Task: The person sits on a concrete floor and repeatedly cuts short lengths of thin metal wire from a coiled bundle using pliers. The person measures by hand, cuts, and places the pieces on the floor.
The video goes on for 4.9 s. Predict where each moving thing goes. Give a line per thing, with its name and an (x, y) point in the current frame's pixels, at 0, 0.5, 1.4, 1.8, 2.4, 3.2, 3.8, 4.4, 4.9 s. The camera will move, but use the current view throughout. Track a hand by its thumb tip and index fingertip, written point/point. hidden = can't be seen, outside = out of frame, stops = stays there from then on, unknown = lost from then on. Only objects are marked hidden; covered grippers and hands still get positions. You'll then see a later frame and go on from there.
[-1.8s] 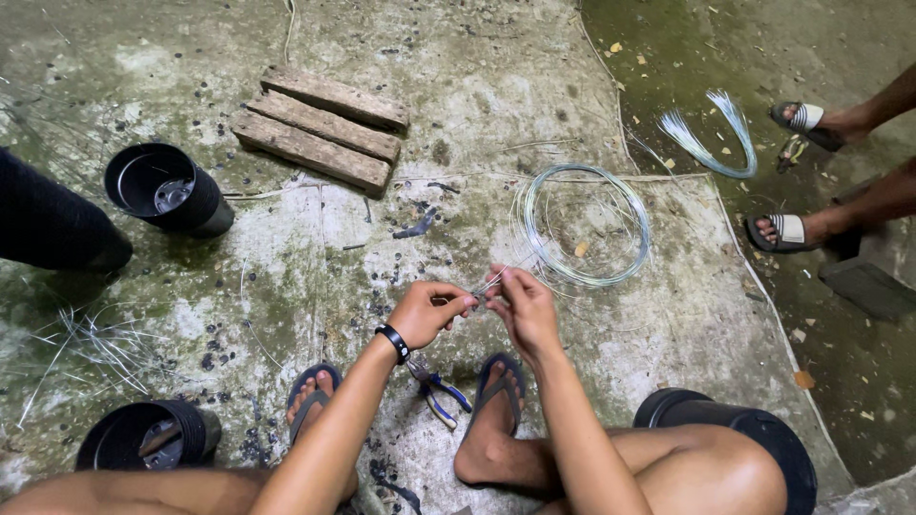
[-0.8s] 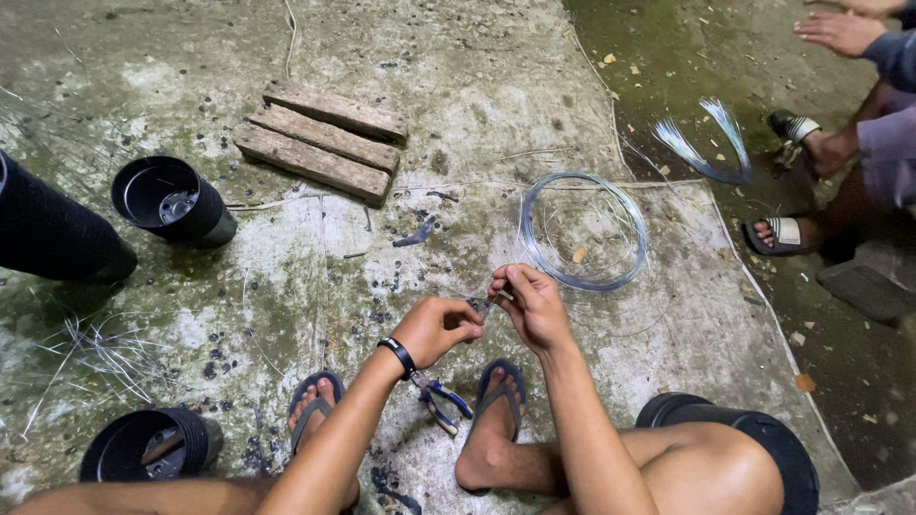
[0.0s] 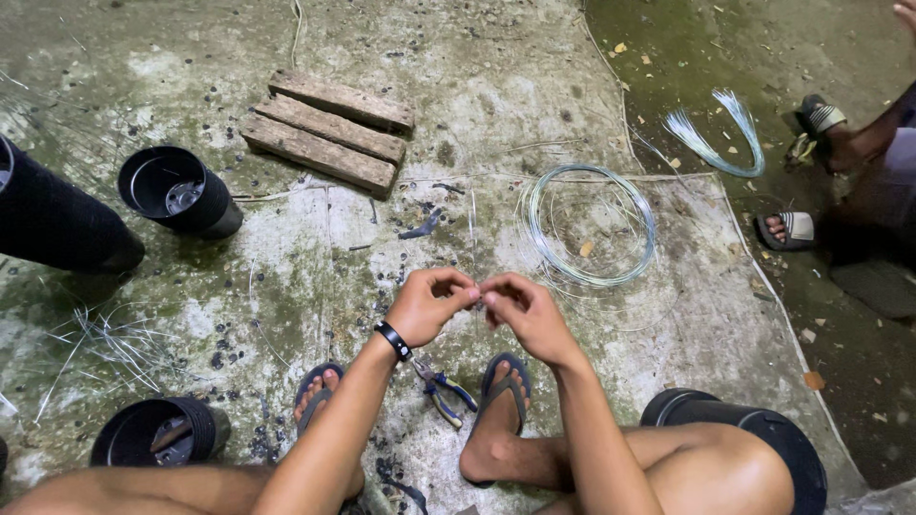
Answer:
bunch of thin wire strands: (478, 288) (467, 287) (463, 287) (444, 308) (477, 282) (481, 278) (481, 276) (467, 257) (478, 275)
left hand: (475, 296)/(475, 293) (467, 280)/(467, 279) (456, 286)/(454, 289) (438, 297)/(432, 295) (460, 259)/(455, 234) (473, 273)/(475, 255) (470, 269)/(466, 253) (455, 257)/(449, 244) (476, 313)/(477, 309)
right hand: (488, 299)/(480, 292) (471, 314)/(470, 312) (458, 302)/(471, 297) (459, 311)/(454, 305) (484, 291)/(479, 289) (487, 291)/(480, 293) (488, 291)/(478, 288) (491, 260)/(482, 251) (493, 286)/(470, 274)

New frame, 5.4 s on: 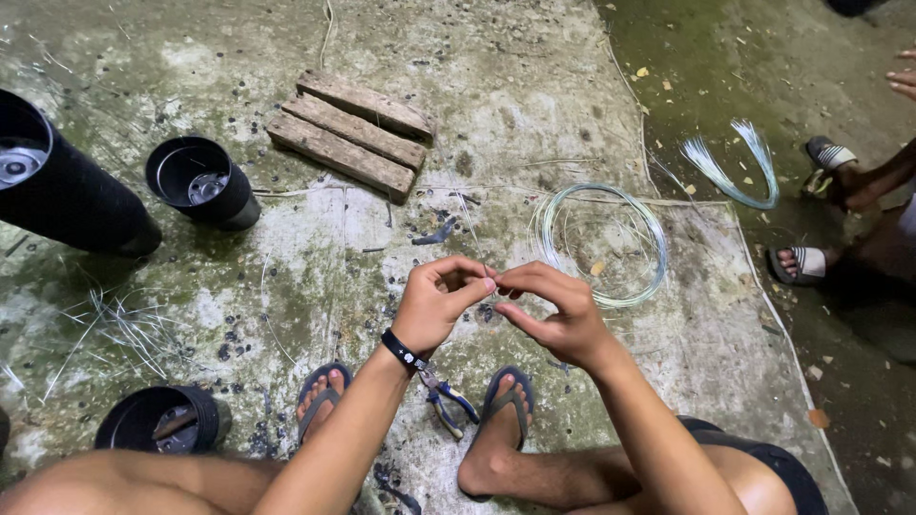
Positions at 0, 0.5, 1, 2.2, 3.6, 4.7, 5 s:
bunch of thin wire strands: (487, 269) (490, 270) (488, 268) (488, 271) (452, 256) (459, 273) (451, 271)
left hand: (488, 285)/(489, 278) (489, 286)/(491, 275) (488, 284)/(492, 272) (486, 279)/(486, 270) (445, 216)/(449, 216) (452, 247)/(455, 247) (441, 235)/(444, 237)
right hand: (500, 310)/(500, 282) (503, 301)/(502, 284) (501, 303)/(502, 283) (497, 290)/(489, 290) (463, 345)/(462, 341) (463, 299)/(462, 299) (463, 327)/(463, 326)

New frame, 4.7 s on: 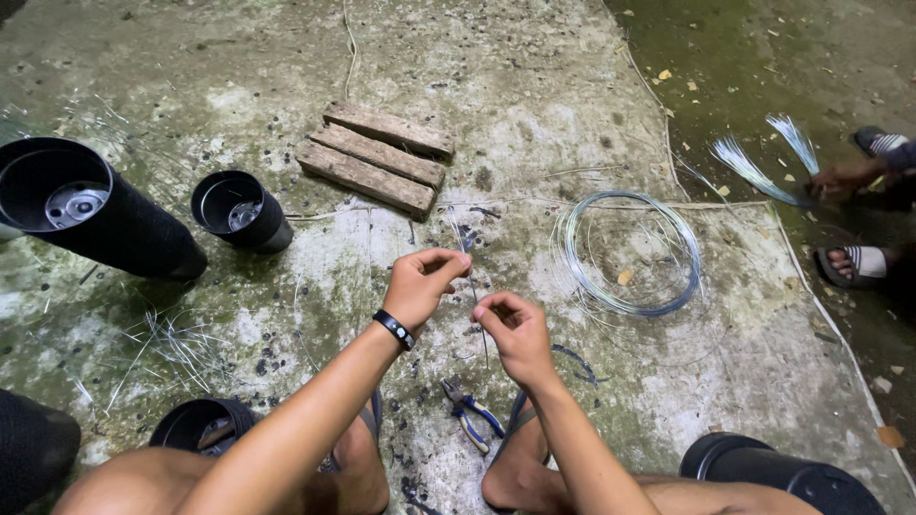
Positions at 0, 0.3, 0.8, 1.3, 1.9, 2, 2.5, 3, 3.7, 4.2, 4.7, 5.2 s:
bunch of thin wire strands: (472, 286) (465, 284) (477, 280) (463, 280) (450, 281) (449, 281) (452, 283) (427, 280) (415, 297) (422, 294) stops
blue-handled pliers: (468, 411) (468, 411) (468, 411) (468, 411) (468, 411) (468, 411) (468, 411) (468, 413) (470, 374) (464, 311) (446, 300) (438, 296)
left hand: (464, 260)/(468, 261) (453, 250)/(456, 251) (472, 275)/(475, 275) (453, 256)/(457, 258) (436, 252)/(439, 251) (435, 253)/(438, 250) (445, 256)/(448, 255) (426, 269)/(427, 271) (410, 287)/(412, 290) (422, 293)/(424, 296) stops
right hand: (478, 311)/(477, 311) (479, 338)/(479, 338) (482, 302)/(477, 301) (472, 324)/(469, 324) (463, 343)/(461, 343) (462, 344)/(459, 344) (452, 345)/(450, 344) (480, 436)/(487, 402) (468, 378)/(471, 371) (476, 334)/(477, 318) (466, 321)/(472, 307) (460, 316)/(467, 302)

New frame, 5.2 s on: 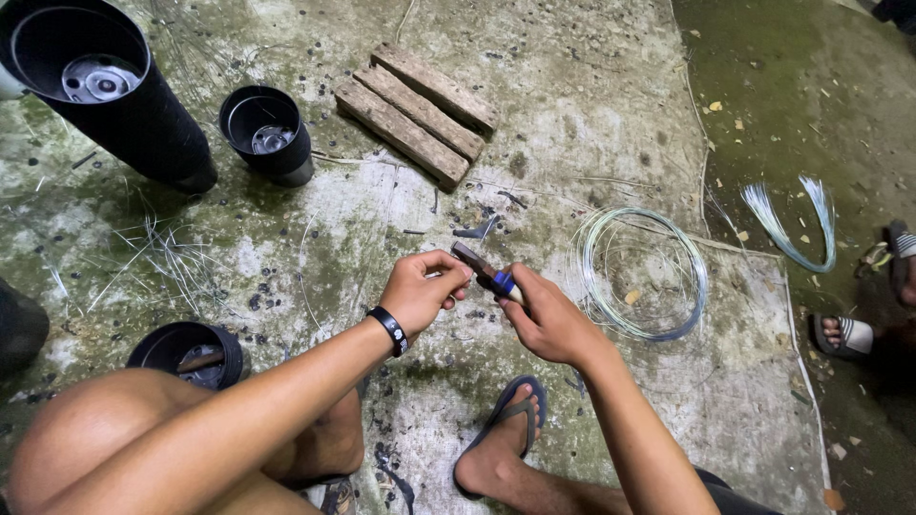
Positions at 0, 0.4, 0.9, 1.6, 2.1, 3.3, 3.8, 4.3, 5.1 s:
bunch of thin wire strands: (464, 270) (463, 271) (466, 272) (415, 286) (455, 299) (459, 281) (445, 274) (431, 243) (424, 285)
blue-handled pliers: (495, 279) (495, 280) (498, 277) (525, 267) (498, 283) (486, 303) (482, 307) (480, 358) (500, 376)
left hand: (468, 272)/(467, 278) (467, 273)/(466, 278) (467, 277)/(468, 280) (413, 305)/(421, 289) (456, 306)/(456, 302) (467, 277)/(471, 285) (447, 268)/(453, 275) (431, 231)/(435, 241) (433, 242)/(435, 252)
right hand: (503, 304)/(512, 291) (496, 302)/(509, 287) (493, 293)/(502, 288) (517, 283)/(522, 279) (492, 296)/(499, 290) (474, 318)/(492, 310) (481, 324)/(487, 303) (479, 368)/(494, 352) (428, 346)/(419, 341)

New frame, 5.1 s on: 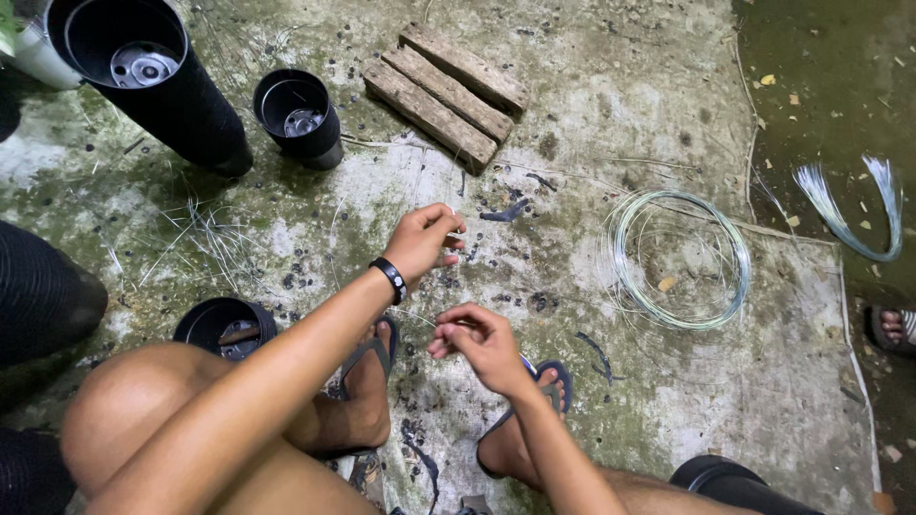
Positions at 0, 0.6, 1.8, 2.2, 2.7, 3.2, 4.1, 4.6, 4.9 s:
bunch of thin wire strands: (447, 265) (467, 271) (496, 303) stops
left hand: (456, 221)/(458, 232) (463, 252)/(465, 261) (492, 323)/(495, 334) (496, 323)/(497, 331) stops
right hand: (449, 325)/(441, 320) (564, 285)/(557, 283) (513, 249)/(495, 244) (494, 285)/(482, 286) (490, 278)/(477, 281) (484, 281)/(472, 280) (500, 290)/(492, 290) (495, 293)/(488, 291) (494, 294)/(486, 292)

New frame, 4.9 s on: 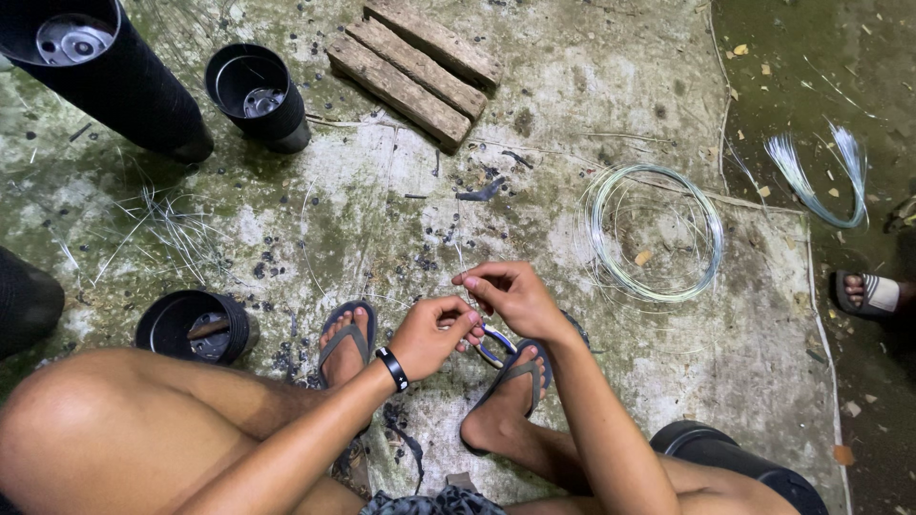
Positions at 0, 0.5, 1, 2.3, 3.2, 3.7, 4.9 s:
bunch of thin wire strands: (468, 295) (478, 309) (488, 315) (494, 298) (493, 296) (489, 296) (501, 304)
left hand: (475, 317)/(477, 325) (482, 325)/(486, 331) (488, 329)/(494, 327) (487, 272)/(489, 270) (487, 281)/(490, 278) (483, 269)/(484, 268) (497, 287)/(498, 282)
right hand: (468, 283)/(460, 281) (480, 304)/(470, 308) (491, 317)/(484, 322) (507, 324)/(498, 326) (517, 313)/(505, 309) (499, 330)/(492, 328) (503, 325)/(492, 324)

